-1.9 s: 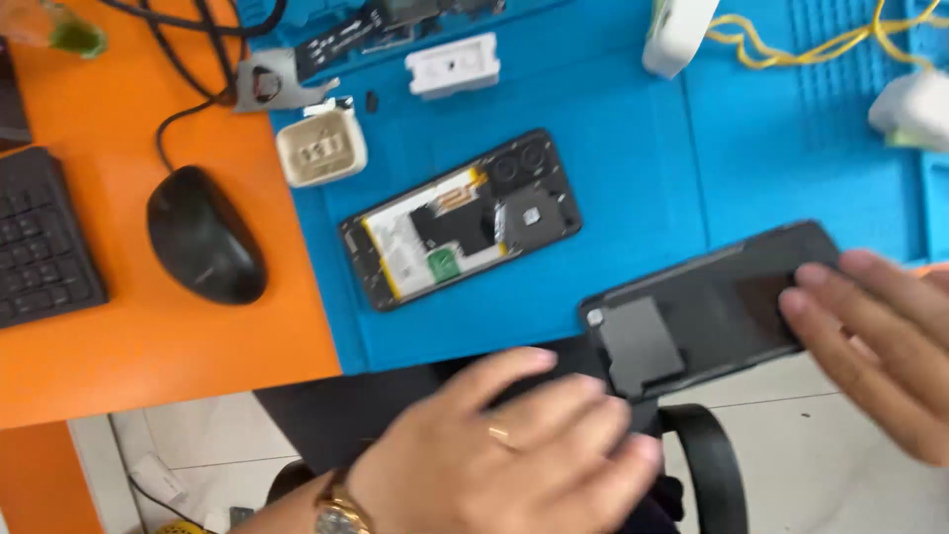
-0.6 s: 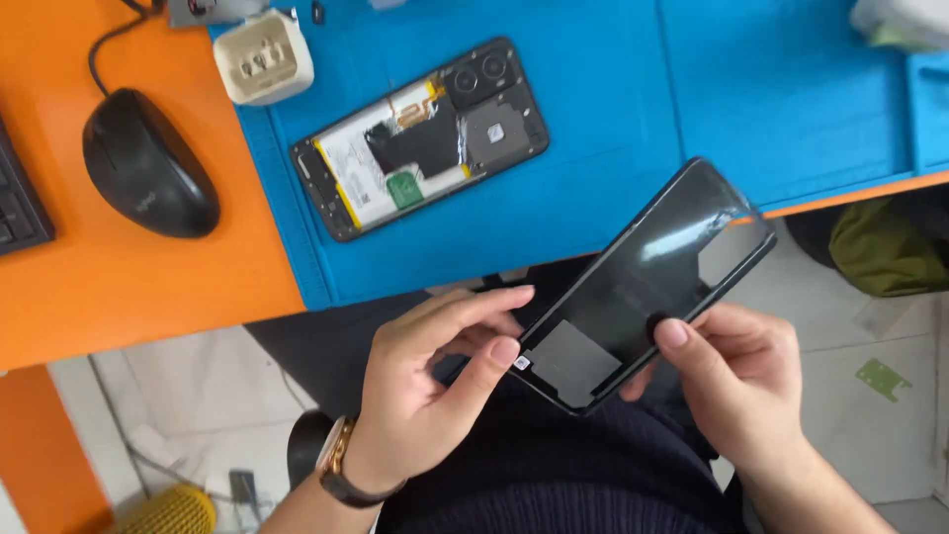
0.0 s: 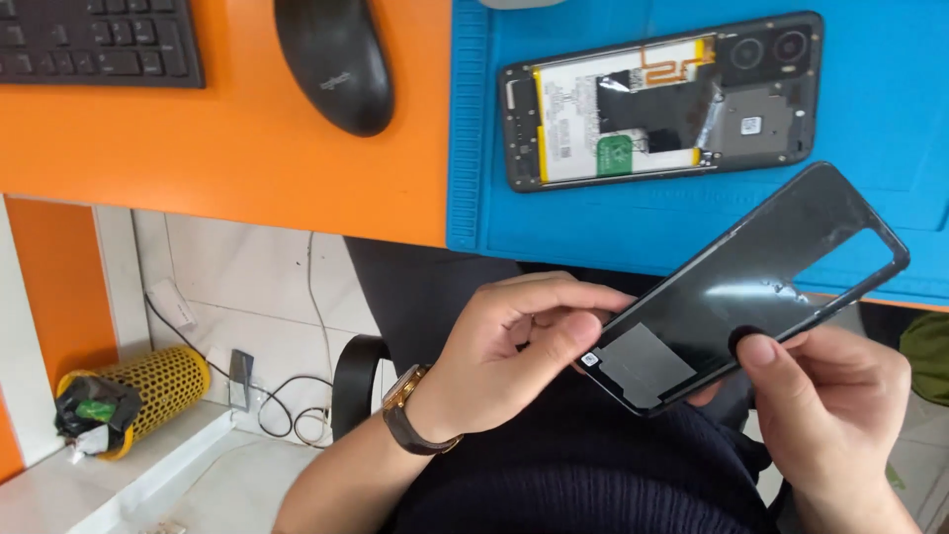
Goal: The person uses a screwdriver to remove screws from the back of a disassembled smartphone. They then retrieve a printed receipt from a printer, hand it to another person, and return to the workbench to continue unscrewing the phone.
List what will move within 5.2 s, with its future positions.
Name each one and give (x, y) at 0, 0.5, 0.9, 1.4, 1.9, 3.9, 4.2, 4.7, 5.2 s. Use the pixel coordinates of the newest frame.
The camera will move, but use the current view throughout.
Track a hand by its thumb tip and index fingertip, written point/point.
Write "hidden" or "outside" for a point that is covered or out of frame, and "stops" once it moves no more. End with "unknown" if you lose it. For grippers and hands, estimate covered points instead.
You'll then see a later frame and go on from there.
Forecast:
black phone back cover: (741, 289) (692, 310) (607, 349) outside outside hidden hidden hidden hidden
opened smartphone with exposed battery: (660, 102) (660, 102) (660, 102) (660, 102) (660, 102) (660, 102) (662, 135) (670, 143) (656, 146)
yellow precision screwdriver: hidden hidden hidden hidden hidden outside outside outside (912, 128)
left hand: (602, 326)/(631, 304) (547, 340)/(546, 334) (540, 361)/(530, 365) (529, 357)/(547, 321) (624, 383)/(641, 350) (672, 196)/(706, 95) (659, 205)/(697, 117) (706, 226)/(722, 163) (686, 222)/(694, 174)
right hand: (746, 342)/(730, 363) (678, 333)/(689, 312) (617, 356)/(624, 362) outside outside (922, 304)/(948, 269) outside (919, 88)/(918, 85) (816, 128)/(874, 34)

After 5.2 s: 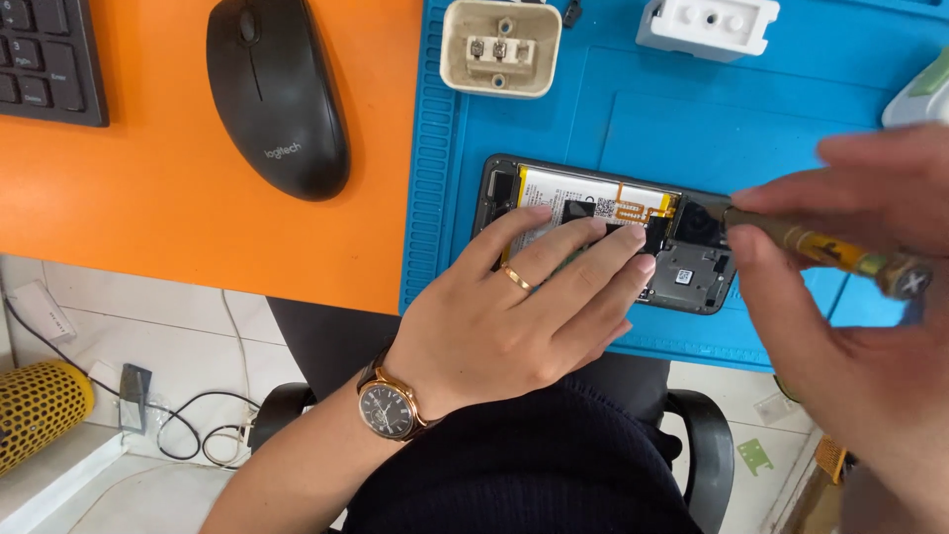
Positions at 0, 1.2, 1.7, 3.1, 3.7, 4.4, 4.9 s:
yellow precision screwdriver: (823, 249) (761, 289) hidden (818, 303) (826, 322) (778, 316) (839, 315)
left hand: (632, 308)/(641, 265) (629, 324)/(613, 283) stops
right hand: (746, 232)/(797, 159) (729, 296)/(726, 280) (708, 285)/(743, 281) (704, 339)/(649, 319) (804, 351)/(784, 317) (777, 344)/(717, 241) (792, 329)/(776, 306)

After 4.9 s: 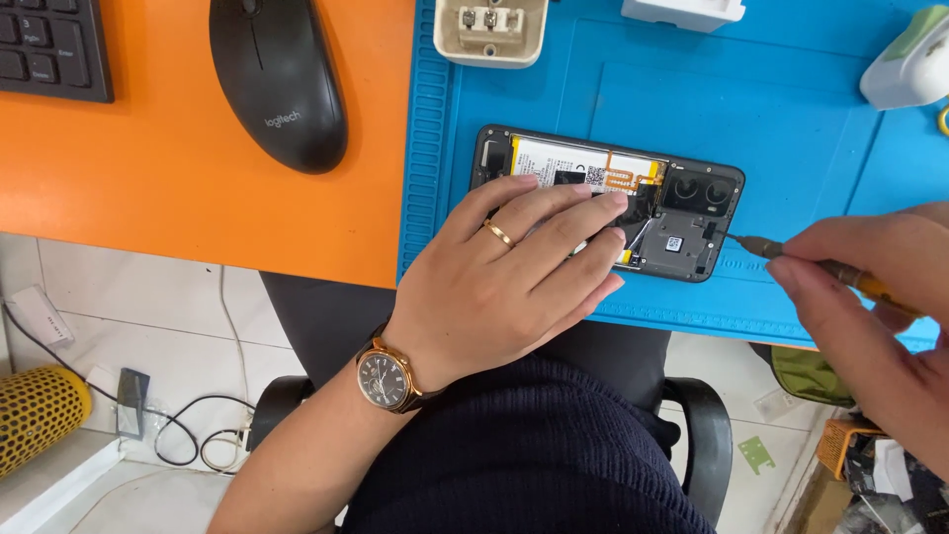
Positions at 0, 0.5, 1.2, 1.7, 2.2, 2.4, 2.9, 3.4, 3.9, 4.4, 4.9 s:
yellow precision screwdriver: (838, 270) (829, 253) (816, 246) (805, 242) (814, 248) (853, 238) (798, 238) (863, 225) (866, 206) (866, 202) (840, 185)
right hand: (792, 286)/(776, 267) (780, 258)/(773, 247) (763, 248)/(786, 238) (758, 265)/(751, 192) (774, 271)/(760, 214) (821, 257)/(805, 246) (809, 243)/(799, 233) (832, 234)/(817, 222) (816, 216)/(826, 196) (827, 231)/(791, 185) (798, 207)/(791, 183)

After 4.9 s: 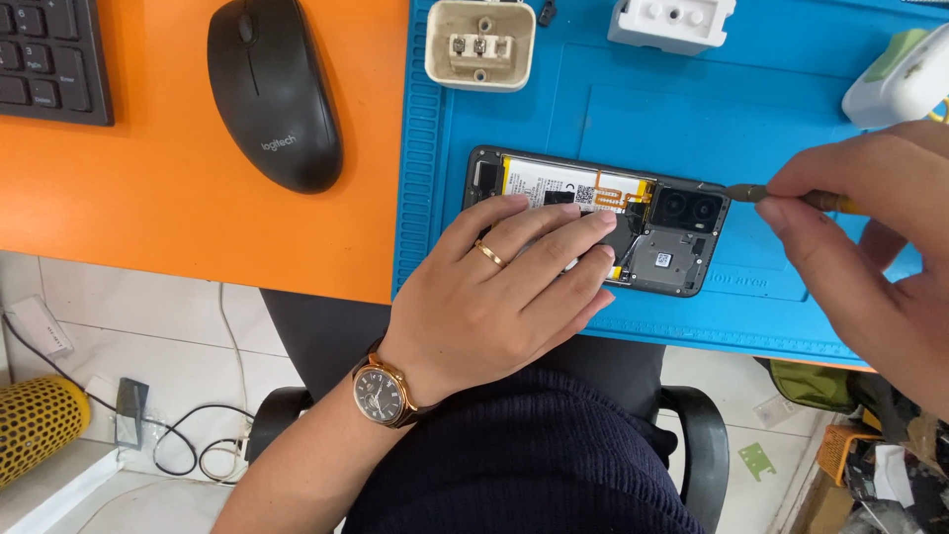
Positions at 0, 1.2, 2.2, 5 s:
opened smartphone with exposed battery: (596, 221) (597, 222) (597, 226) (625, 228)
yellow precision screwdriver: (820, 200) (788, 192) (773, 239) hidden
left hand: (612, 284)/(604, 257) (614, 285)/(604, 256) (605, 320)/(581, 307) unknown
right hand: (780, 221)/(774, 197) (773, 217)/(741, 156) (753, 273)/(744, 235) (718, 279)/(755, 156)

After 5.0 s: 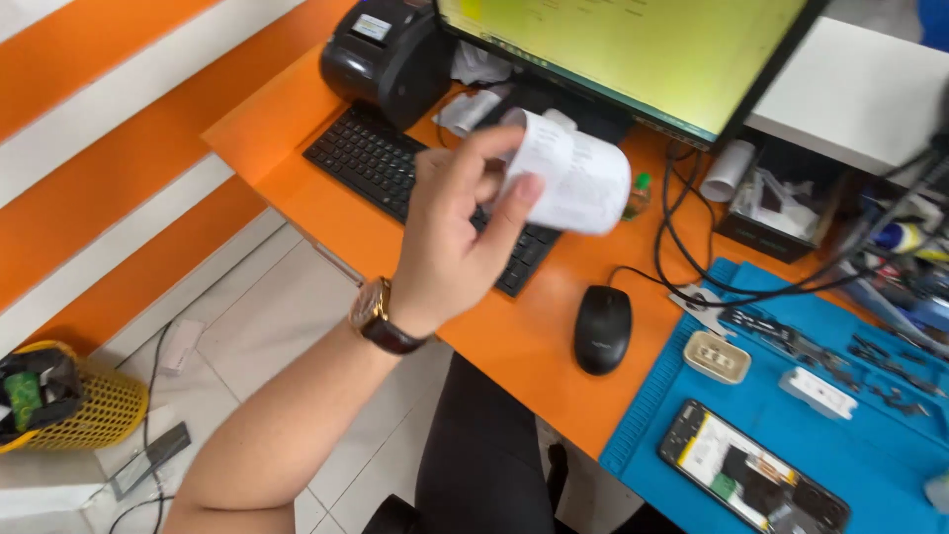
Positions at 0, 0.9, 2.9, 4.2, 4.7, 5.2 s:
printed paper receipt: (566, 175) outside outside hidden outside hidden
left hand: (538, 192)/(538, 155) outside/(662, 478) outside/(906, 399) outside outside outside
right hand: outside/(842, 475) outside unknown

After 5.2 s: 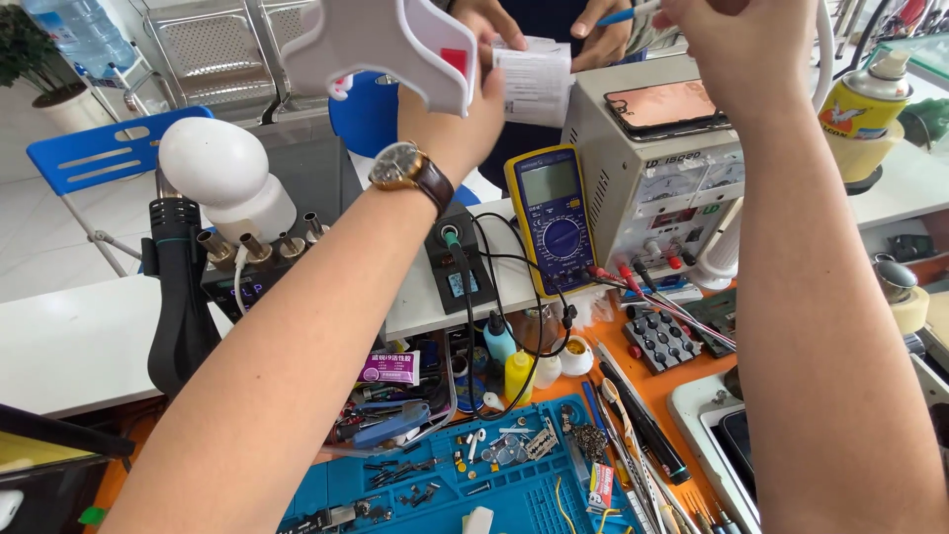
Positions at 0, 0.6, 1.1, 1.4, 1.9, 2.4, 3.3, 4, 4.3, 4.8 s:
printed paper receipt: (531, 83) (638, 91) (750, 99) stops
blue and white pen: (635, 12) (570, 97) (554, 44) (596, 52) (688, 70) (688, 70) hidden hidden hidden hidden
smartphone with lit pink screen: (667, 107) (667, 107) (653, 117) (666, 148) (685, 181) (681, 180) (692, 183) stops
left hand: (505, 75)/(496, 40) (553, 121)/(545, 138) (552, 63)/(539, 95) (544, 124)/(519, 101) (574, 190)/(561, 173) (591, 208)/(635, 145) outside outside outside outside
right hand: (667, 4)/(672, 14) (710, 42)/(702, 64) (603, 134)/(629, 97) (649, 212)/(636, 124) (724, 213)/(666, 161) (713, 212)/(661, 153) (720, 220)/(677, 186) (723, 221)/(672, 185) (721, 220)/(670, 178) (722, 220)/(668, 173)

